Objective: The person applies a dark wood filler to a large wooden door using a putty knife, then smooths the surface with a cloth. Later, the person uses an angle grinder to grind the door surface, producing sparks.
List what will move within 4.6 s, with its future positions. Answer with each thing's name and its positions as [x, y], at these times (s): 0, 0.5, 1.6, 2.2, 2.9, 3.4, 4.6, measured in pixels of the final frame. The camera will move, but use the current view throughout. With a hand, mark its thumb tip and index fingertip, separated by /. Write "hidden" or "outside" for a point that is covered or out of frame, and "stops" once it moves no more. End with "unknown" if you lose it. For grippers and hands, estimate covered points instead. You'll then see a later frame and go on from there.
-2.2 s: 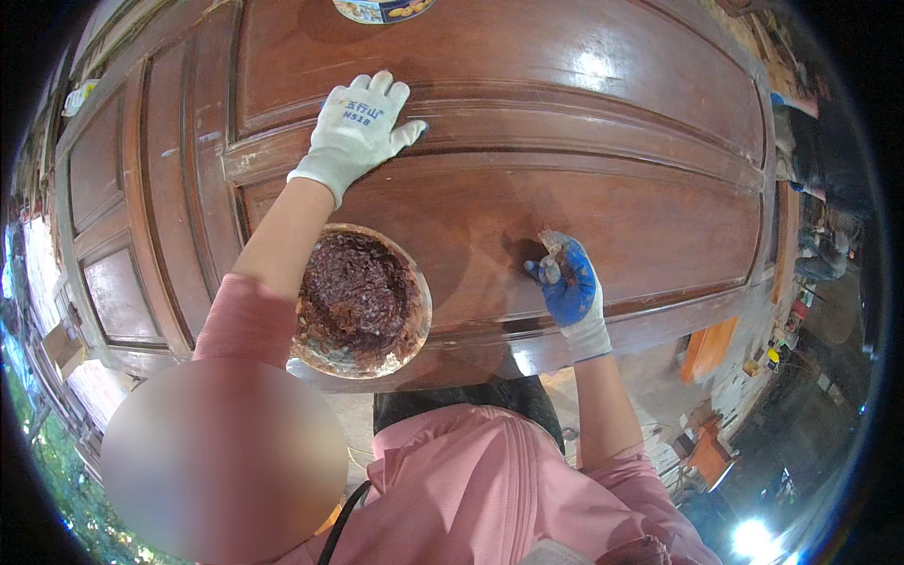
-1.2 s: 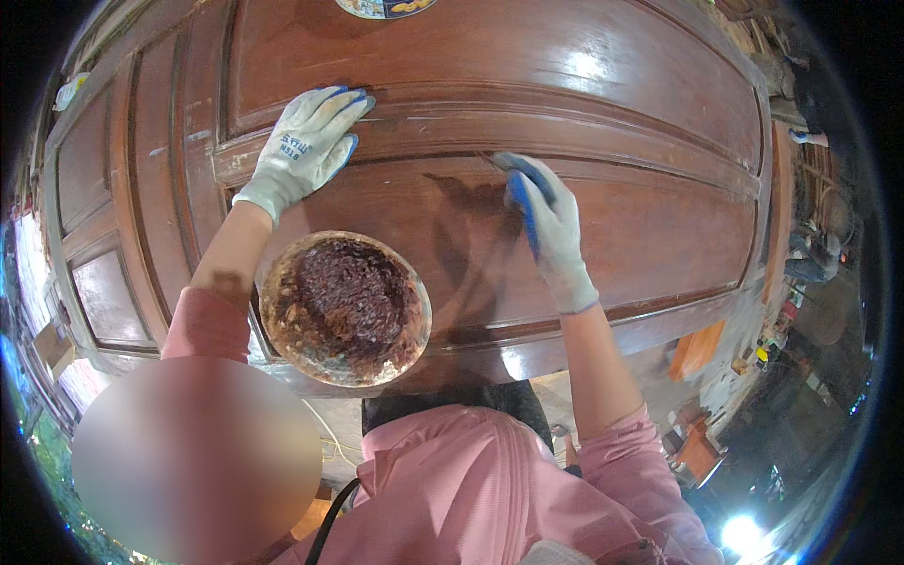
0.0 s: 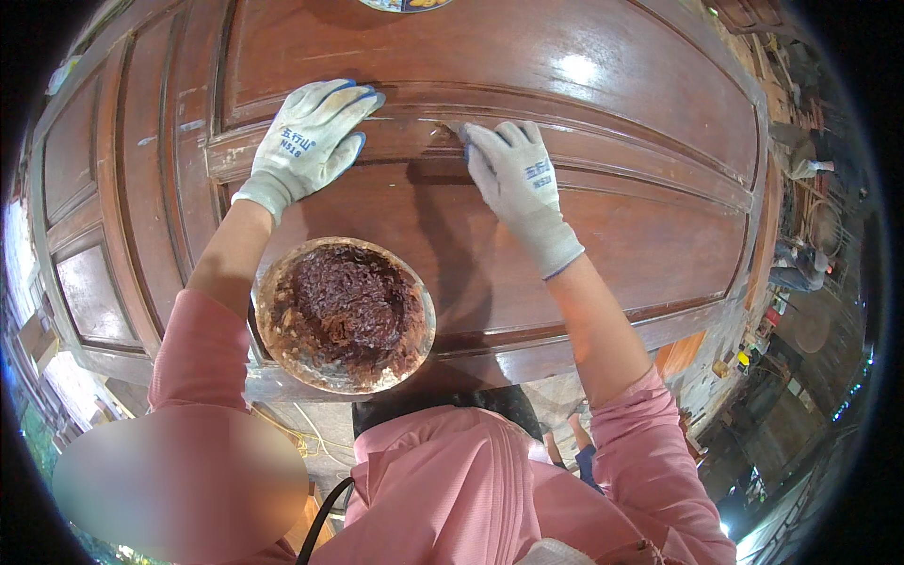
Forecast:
small metal putty knife: [455, 133] [459, 141] [401, 329] [425, 323] [414, 322] stops
right hand: [470, 153]/[466, 132] [470, 162]/[462, 142] [415, 342]/[410, 332] [449, 325]/[424, 302] [475, 421]/[456, 422] [408, 517]/[402, 515] [406, 550]/[401, 546]

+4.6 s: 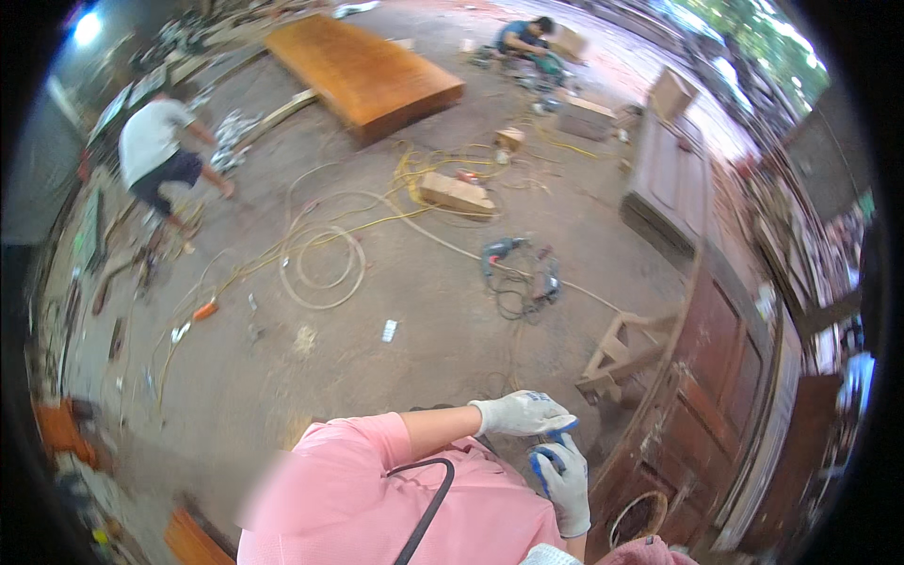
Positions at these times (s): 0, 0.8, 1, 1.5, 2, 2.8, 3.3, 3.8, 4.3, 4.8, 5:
left hand: [560, 428]/[562, 422] [530, 403]/[527, 402] [526, 401]/[522, 403] [532, 424]/[533, 418] [574, 416]/[567, 415] [581, 424]/[582, 417] [581, 409]/[577, 418] [608, 471]/[589, 480] outside outside outside
right hand: [534, 459]/[535, 453] [505, 454]/[501, 444] [503, 456]/[495, 446] [503, 458]/[502, 452] [540, 438]/[539, 420] [546, 445]/[550, 431] [563, 430]/[572, 425] [567, 470]/[575, 474] outside outside outside

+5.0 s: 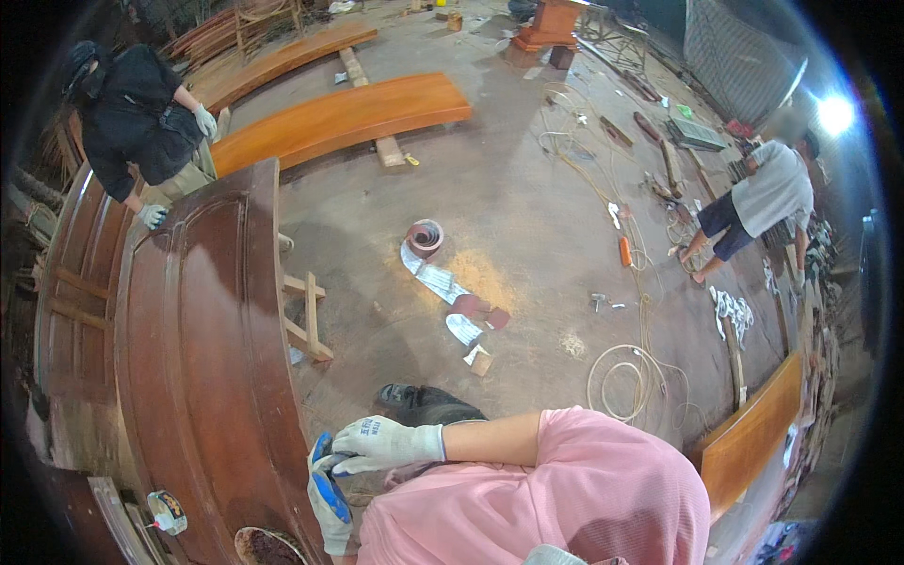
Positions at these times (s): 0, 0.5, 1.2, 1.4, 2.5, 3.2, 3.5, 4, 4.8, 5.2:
round bowl of dark wood filler: [268, 551] [268, 551] [268, 551] [268, 551] [268, 551] [268, 551] [268, 551] [268, 551] [285, 558] [269, 516]
small metal putty knife: [274, 538] [274, 538] [274, 538] [274, 538] [274, 538] [274, 538] [274, 538] [274, 538] [274, 538] [277, 489]
left hand: [316, 467]/[343, 456] [318, 495]/[336, 469] [353, 494]/[357, 464] [365, 499]/[367, 470] [560, 457]/[562, 452] [545, 463]/[550, 463] [543, 465]/[544, 465] [536, 468]/[526, 453] [316, 555]/[313, 544] [316, 520]/[309, 526]
right hand: [340, 471]/[339, 453] [338, 494]/[330, 482] [354, 481]/[348, 487] [369, 495]/[372, 506] [554, 457]/[551, 471] [541, 463]/[544, 478] [540, 461]/[542, 478] [526, 446]/[529, 465] [360, 420]/[368, 422] [298, 433]/[298, 426]

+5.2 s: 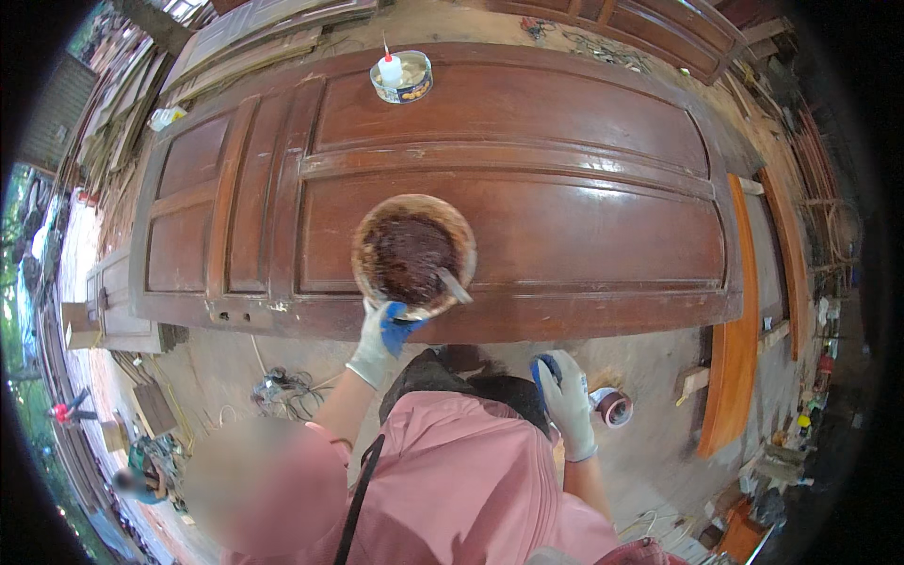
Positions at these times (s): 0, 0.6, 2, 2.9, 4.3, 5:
round bowl of dark wood filler: [414, 257] [589, 262] [588, 270] [678, 277] [667, 272] [660, 263]
small metal putty knife: [453, 285] [588, 290] [574, 280] hidden hidden [638, 275]
left hand: [397, 305]/[384, 282] [552, 307]/[529, 276] [546, 297]/[532, 263] [643, 303]/[625, 268] [636, 301]/[612, 271] [628, 297]/[603, 264]
right hand: [537, 366]/[539, 360] [594, 304]/[605, 301] [595, 285]/[591, 284] [649, 276]/[646, 276] [648, 278]/[645, 267] [646, 280]/[645, 276]

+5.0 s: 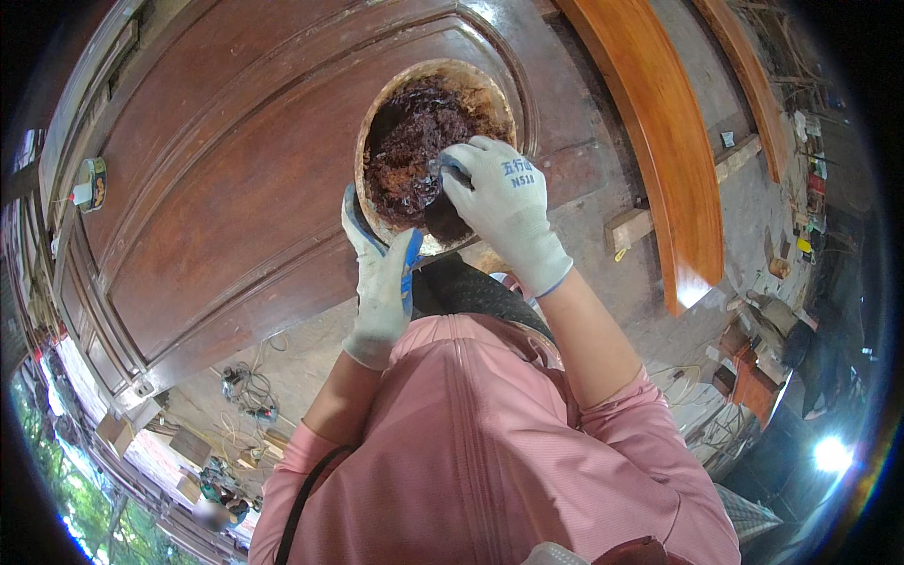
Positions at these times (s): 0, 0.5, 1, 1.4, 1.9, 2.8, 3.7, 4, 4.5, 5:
round bowl of dark wood filler: [436, 155] [439, 153] [440, 155] [445, 160] [444, 161] [401, 153] [386, 132] [365, 111] [330, 99] [330, 99]
small metal putty knife: [436, 169] [440, 164] [428, 172] [420, 171] [449, 154] [464, 183] [512, 193] [520, 156] [512, 49] [473, 24]
left hand: [411, 230]/[356, 187] [415, 226]/[362, 180] [418, 227]/[362, 178] [418, 231]/[363, 180] [415, 230]/[372, 184] [393, 224]/[378, 202] [370, 202]/[357, 186] [356, 174]/[357, 160] [461, 116]/[452, 92] [457, 94]/[447, 62]
right hand: [447, 179]/[446, 170] [455, 175]/[453, 165] [441, 163]/[453, 160] [440, 165]/[443, 162] [461, 171]/[455, 152] [483, 199]/[471, 181] [532, 203]/[516, 194] [546, 172]/[530, 164] [532, 63]/[530, 47] [489, 32]/[479, 17]

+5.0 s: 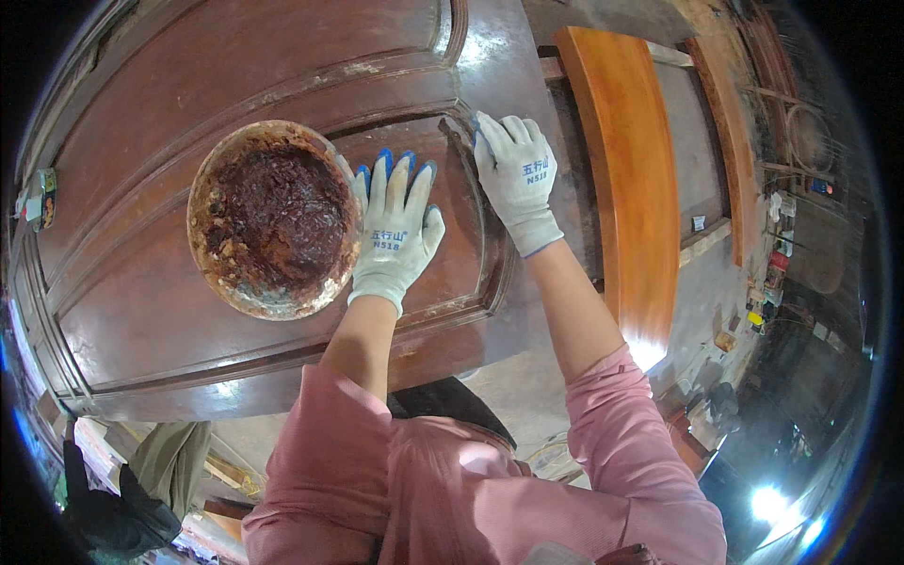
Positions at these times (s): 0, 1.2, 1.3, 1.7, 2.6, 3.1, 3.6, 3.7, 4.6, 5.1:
right hand: [486, 136]/[480, 115] [475, 140]/[477, 120] [472, 138]/[474, 118] [470, 141]/[472, 124] [478, 139]/[481, 122] [488, 129]/[486, 105] [497, 120]/[486, 103] [496, 123]/[483, 103] [484, 140]/[468, 119] [489, 129]/[488, 105]

